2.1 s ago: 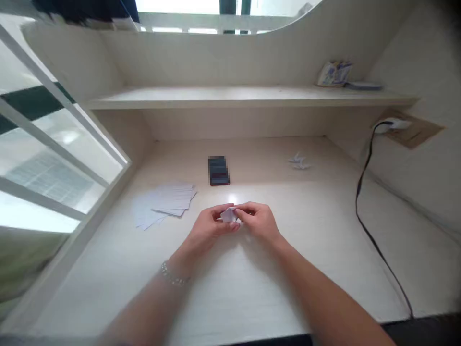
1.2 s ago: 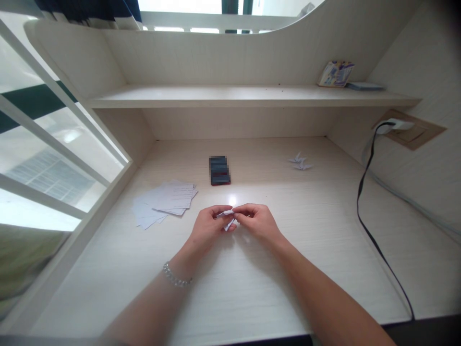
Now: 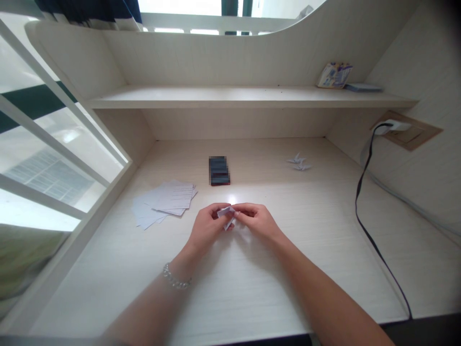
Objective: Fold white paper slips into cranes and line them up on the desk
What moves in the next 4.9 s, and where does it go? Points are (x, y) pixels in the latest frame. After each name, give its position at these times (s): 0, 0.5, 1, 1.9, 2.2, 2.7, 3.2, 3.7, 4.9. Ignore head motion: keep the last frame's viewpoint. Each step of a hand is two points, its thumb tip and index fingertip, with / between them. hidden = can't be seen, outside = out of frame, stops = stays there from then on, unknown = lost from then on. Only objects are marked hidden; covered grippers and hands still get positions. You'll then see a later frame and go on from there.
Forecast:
white paper being folded into a crane: (227, 213) (231, 215) (237, 210) (234, 212) (233, 212) (233, 212) (235, 209) (235, 210) (240, 206)
left hand: (234, 213)/(234, 210) (237, 220)/(233, 204) (231, 210)/(235, 206) (231, 211)/(233, 211) (231, 210)/(230, 211) (232, 210)/(231, 211) (236, 215)/(234, 206) (237, 219)/(233, 207) (242, 224)/(239, 218)
right hand: (236, 214)/(230, 208) (240, 215)/(231, 209) (240, 207)/(234, 208) (238, 210)/(232, 211) (236, 210)/(230, 211) (234, 211)/(231, 212) (237, 209)/(235, 210) (238, 209)/(235, 210) (243, 203)/(241, 204)

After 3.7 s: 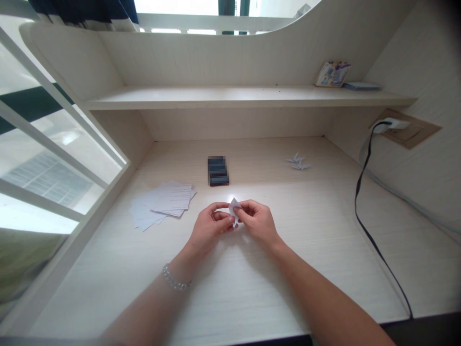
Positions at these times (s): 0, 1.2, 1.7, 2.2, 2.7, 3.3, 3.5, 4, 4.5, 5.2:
white paper being folded into a crane: (234, 210) (238, 206) (240, 206) (239, 206) (237, 207) (239, 205) (237, 207) (232, 213) (231, 218) (230, 219)
left hand: (236, 219)/(232, 207) (241, 224)/(238, 218) (241, 225)/(240, 226) (239, 224)/(239, 226) (238, 223)/(238, 229) (242, 228)/(241, 231) (241, 224)/(238, 231) (230, 214)/(229, 212) stops
right hand: (237, 209)/(234, 210) (242, 203)/(240, 204) (243, 203)/(240, 203) (242, 204)/(240, 204) (240, 205)/(238, 205) (242, 204)/(240, 205) (240, 205)/(238, 207) (234, 212)/(230, 213) (235, 218)/(229, 212) (238, 215)/(234, 213)

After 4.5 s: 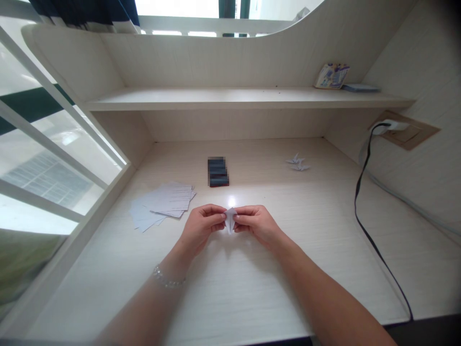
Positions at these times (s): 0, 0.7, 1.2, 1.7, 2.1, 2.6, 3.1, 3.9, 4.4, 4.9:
white paper being folded into a crane: (230, 219) (230, 220) (230, 217) (234, 209) (236, 213) (234, 213) (234, 216) (229, 208) (231, 212) (233, 218)
right hand: (235, 219)/(229, 212) (238, 216)/(234, 214) (235, 217)/(235, 215) (236, 210)/(243, 208) (233, 216)/(232, 215) (238, 207)/(238, 210) (235, 210)/(233, 214) (231, 215)/(234, 222) (234, 213)/(236, 217) (234, 211)/(234, 216)

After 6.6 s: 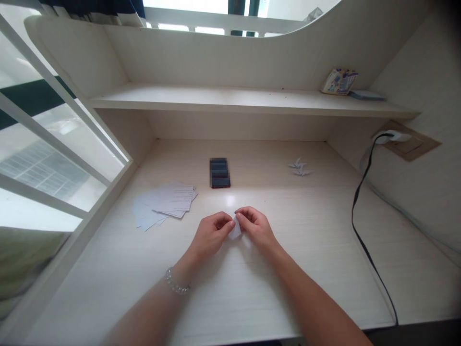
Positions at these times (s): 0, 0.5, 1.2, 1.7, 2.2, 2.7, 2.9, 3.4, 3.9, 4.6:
white paper being folded into a crane: (236, 228) (237, 229) (233, 213) (235, 213) (234, 213) (232, 218) (234, 224) (233, 226) stops
left hand: (234, 223)/(236, 227) (236, 224)/(236, 224) (233, 220)/(233, 215) (234, 221)/(233, 218) (232, 220)/(231, 217) (232, 218)/(230, 217) (233, 220)/(232, 220) (232, 217)/(232, 216) (231, 217)/(230, 217) (231, 217)/(230, 213)
right hand: (238, 216)/(235, 216) (238, 217)/(236, 219) (239, 216)/(238, 212) (236, 219)/(241, 216) (233, 225)/(235, 216) (234, 220)/(234, 217) stops

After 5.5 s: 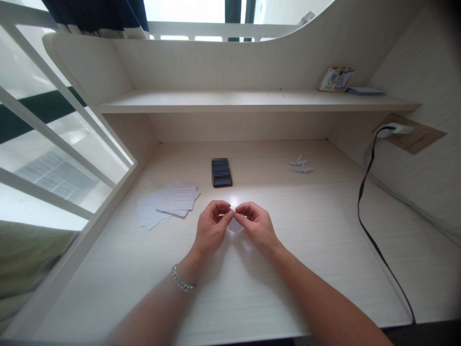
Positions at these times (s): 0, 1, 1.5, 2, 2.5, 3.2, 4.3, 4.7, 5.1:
right hand: (236, 214)/(237, 213) (238, 212)/(236, 211) (238, 212)/(235, 209) (237, 213)/(234, 212) (238, 214)/(234, 215) (235, 214)/(234, 215) (232, 222)/(236, 230) (229, 223)/(235, 233) (232, 218)/(234, 225)

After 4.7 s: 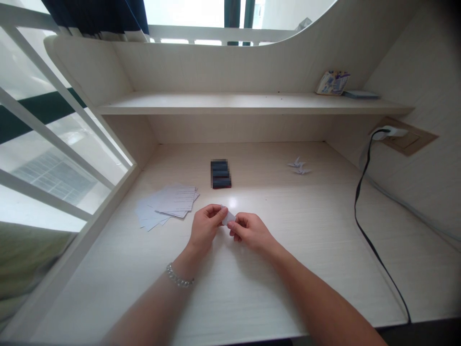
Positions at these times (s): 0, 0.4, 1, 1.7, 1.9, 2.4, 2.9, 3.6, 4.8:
white paper being folded into a crane: (228, 218) (227, 220) (229, 225) (237, 221) (237, 221) (238, 218) (234, 207) (233, 210) (232, 215)
left hand: (228, 209)/(227, 214) (229, 211)/(227, 214) (229, 211)/(229, 217) (239, 222)/(238, 224) (240, 224)/(238, 228) (241, 226)/(239, 227) (236, 215)/(231, 206) (229, 214)/(234, 213) (235, 215)/(227, 207)
right hand: (228, 224)/(234, 234) (231, 218)/(233, 225) (230, 219)/(232, 226) (237, 212)/(236, 216) (238, 211)/(237, 215) (240, 209)/(237, 211) (238, 212)/(241, 206) (240, 218)/(236, 215) (235, 214)/(239, 209)

